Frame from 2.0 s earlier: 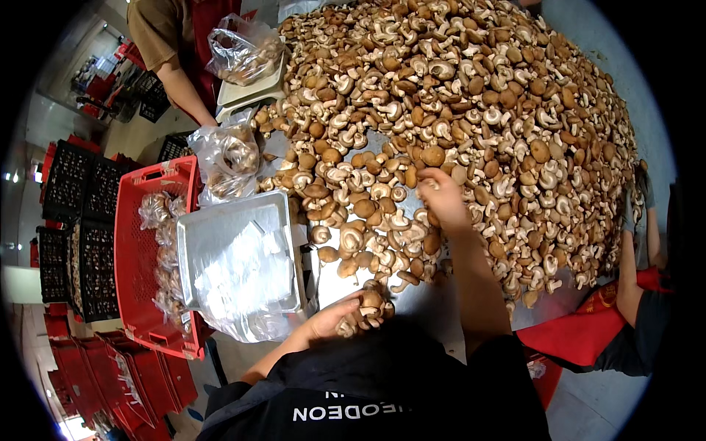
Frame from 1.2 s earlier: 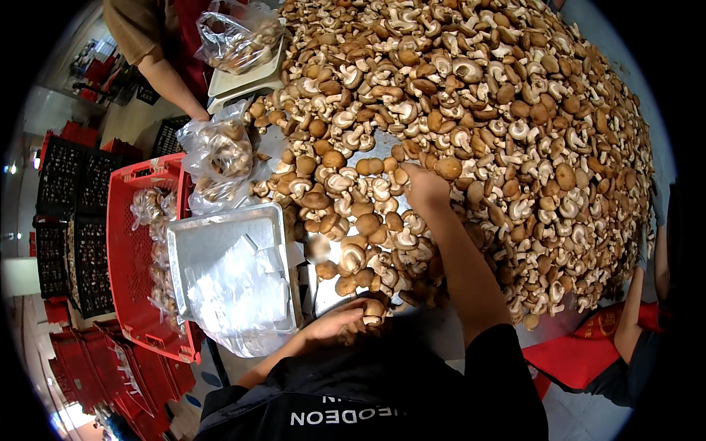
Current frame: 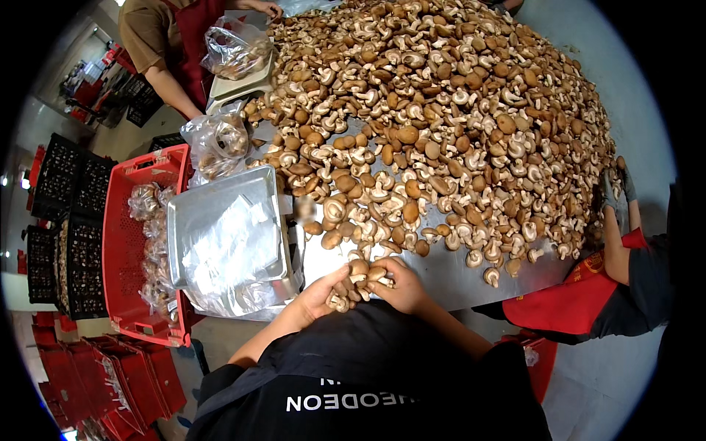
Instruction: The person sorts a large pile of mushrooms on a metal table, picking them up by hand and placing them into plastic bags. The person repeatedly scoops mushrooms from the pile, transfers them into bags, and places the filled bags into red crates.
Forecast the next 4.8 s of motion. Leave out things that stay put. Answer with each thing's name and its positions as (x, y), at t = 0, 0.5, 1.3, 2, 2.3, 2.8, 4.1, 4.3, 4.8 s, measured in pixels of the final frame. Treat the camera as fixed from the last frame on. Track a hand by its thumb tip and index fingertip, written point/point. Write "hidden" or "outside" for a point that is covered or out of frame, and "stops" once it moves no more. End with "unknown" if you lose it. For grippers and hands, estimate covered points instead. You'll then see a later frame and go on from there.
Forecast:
handful of brown mushrooms: (359, 284) (341, 315) (440, 378) hidden hidden hidden hidden hidden hidden
clear plastic bag: hidden hidden hidden hidden hidden hidden (309, 273) (314, 262) (340, 247)
left hand: (345, 267)/(361, 272) (339, 296)/(359, 310) (454, 367)/(452, 370) (516, 410)/(503, 413) (458, 328)/(458, 333) (317, 327)/(320, 317) (317, 310)/(305, 287) (351, 289)/(335, 278) (260, 244)/(255, 256)
right hand: (370, 286)/(372, 266) (351, 316)/(344, 303) (457, 378)/(456, 366) outside (459, 387)/(458, 381) (404, 297)/(403, 290) (337, 282)/(346, 276) (335, 295)/(346, 287) (413, 254)/(420, 251)

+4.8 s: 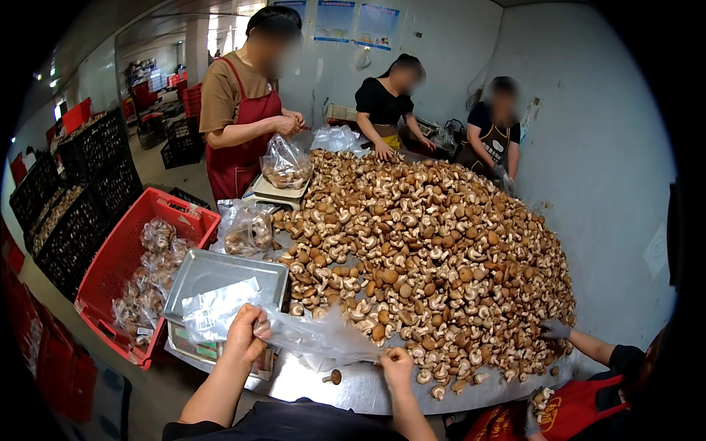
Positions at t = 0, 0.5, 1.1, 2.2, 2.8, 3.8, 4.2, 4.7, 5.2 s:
clear plastic bag: (320, 337) (332, 354) (308, 369) (341, 331) (354, 321) (339, 366) (350, 365) (341, 361) (351, 322)
left hand: (264, 313)/(258, 320) (281, 363)/(289, 351) (274, 351)/(281, 328) (308, 298)/(311, 303) (340, 281)/(344, 296) (316, 328)/(320, 330) (321, 334)/(325, 336) (326, 343)/(328, 346) (327, 328)/(331, 318)
right hand: (372, 359)/(378, 358) (380, 368)/(375, 361) (368, 392)/(357, 396) (381, 330)/(378, 325) (365, 300)/(364, 296) (370, 381)/(371, 371) (393, 378)/(390, 367) (366, 369)/(365, 360) (333, 325)/(334, 318)

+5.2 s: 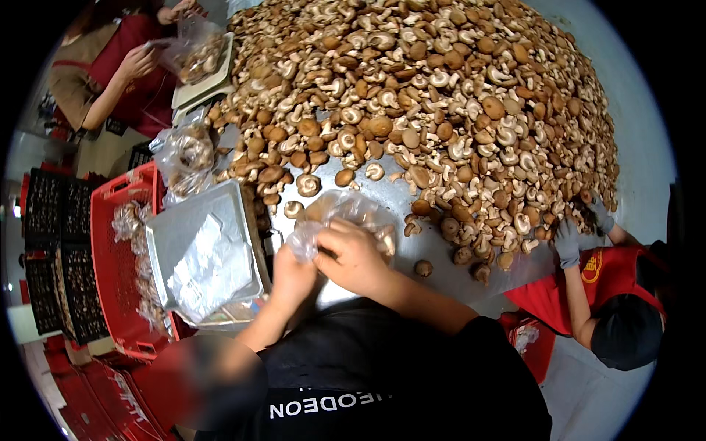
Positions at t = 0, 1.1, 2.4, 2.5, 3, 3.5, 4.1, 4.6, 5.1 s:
clear plastic bag: (347, 224) (217, 132) stops
handful of brown mushrooms: hidden hidden hidden hidden hidden hidden (410, 265) (427, 268) (429, 273)
left hand: (317, 246)/(318, 229) (381, 249)/(394, 249) (385, 271)/(391, 269) (389, 272)/(394, 269) (429, 282)/(423, 267) (386, 263)/(369, 242) (411, 279)/(414, 254) (424, 269)/(417, 270) (427, 283)/(422, 277)
right hand: (318, 251)/(315, 241) (385, 283)/(380, 277) (408, 266)/(399, 264) (411, 263)/(402, 256) (429, 275)/(422, 264) (475, 245)/(474, 235) (466, 242)/(463, 235) (466, 254)/(460, 241) (439, 269)/(433, 264)

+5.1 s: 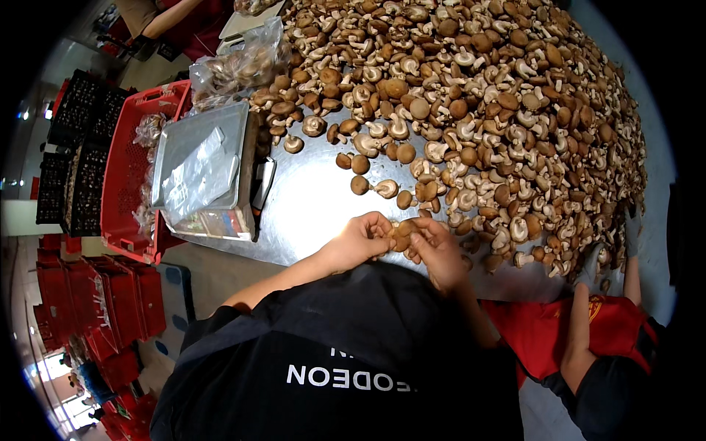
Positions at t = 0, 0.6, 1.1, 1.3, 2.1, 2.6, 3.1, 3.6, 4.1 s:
handful of brown mushrooms: (399, 236) (364, 217) (364, 239) (368, 240) (372, 245) (370, 229) (373, 240) (379, 247) (369, 247)
left hand: (394, 245)/(391, 237) (357, 195)/(394, 211) (365, 214)/(378, 229) (371, 218)/(383, 227) (379, 227)/(397, 228) (364, 203)/(388, 212) (369, 223)/(392, 227) (370, 234)/(402, 239) (370, 221)/(392, 231)
right hand: (410, 234)/(406, 228) (374, 247)/(368, 232) (413, 208)/(414, 189) (446, 185)/(446, 174) (418, 172)/(422, 157) (417, 174)/(423, 162) (438, 159)/(443, 141) (445, 194)/(449, 181) (436, 185)/(439, 170)

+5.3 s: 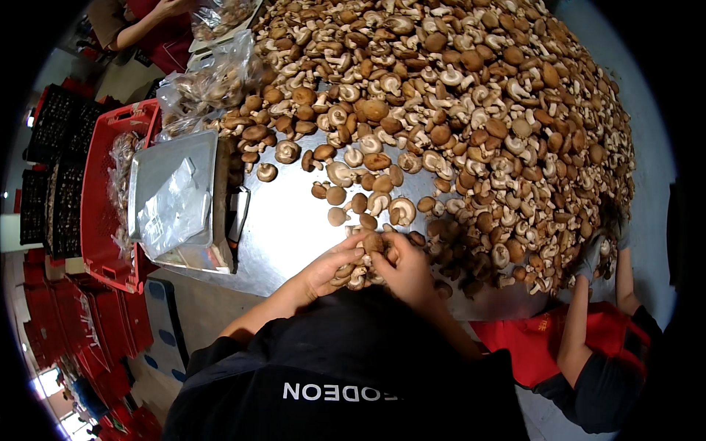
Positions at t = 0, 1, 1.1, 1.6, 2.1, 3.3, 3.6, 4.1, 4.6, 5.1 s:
handful of brown mushrooms: (360, 268) (348, 272) (350, 273) (345, 279) (362, 276) (363, 278) (361, 277) (364, 274) (361, 275) (342, 276)
left hand: (361, 248)/(373, 234) (336, 239)/(368, 246) (345, 243)/(374, 250) (337, 249)/(362, 261) (363, 253)/(381, 263) (364, 259)/(385, 263) (355, 254)/(379, 263) (358, 251)/(381, 262) (358, 250)/(377, 263) (339, 251)/(359, 262)
right hand: (376, 256)/(384, 241) (380, 281)/(383, 274) (379, 285)/(381, 279) (410, 204)/(416, 191) (433, 220)/(438, 207) (438, 163)/(446, 147) (429, 183)/(436, 165) (450, 215)/(446, 212) (436, 215)/(429, 212) (444, 207)/(453, 192)

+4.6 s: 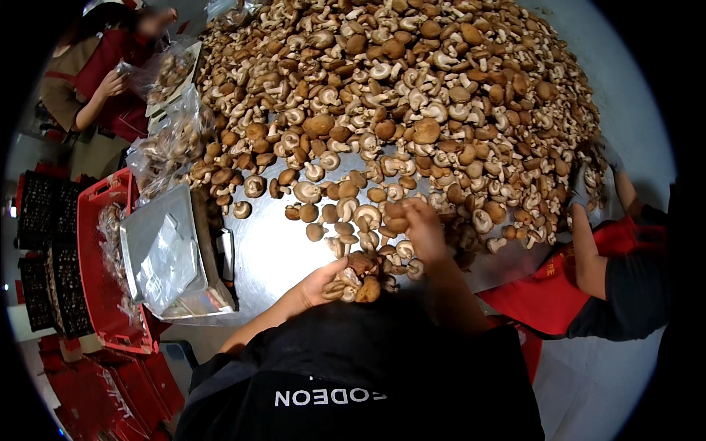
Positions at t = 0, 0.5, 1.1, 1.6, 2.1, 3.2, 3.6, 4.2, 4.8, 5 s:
handful of brown mushrooms: (353, 281) (335, 287) (318, 290) (318, 275) (311, 265) (298, 318) (356, 359) outside hidden hidden
left hand: (343, 259)/(365, 266) (326, 265)/(347, 270) (313, 267)/(334, 276) (306, 251)/(329, 259) (291, 240)/(321, 244) (284, 287)/(307, 296) (360, 333)/(369, 345) (443, 438)/outside (479, 430)/(476, 423) (408, 361)/(402, 360)
right hand: (405, 205)/(398, 204) (410, 194)/(415, 178) (447, 162)/(457, 144) (360, 231)/(368, 200) (349, 274)/(346, 253) (301, 339)/(315, 311) (365, 372)/(379, 352) outside outside (415, 426)/(414, 422)

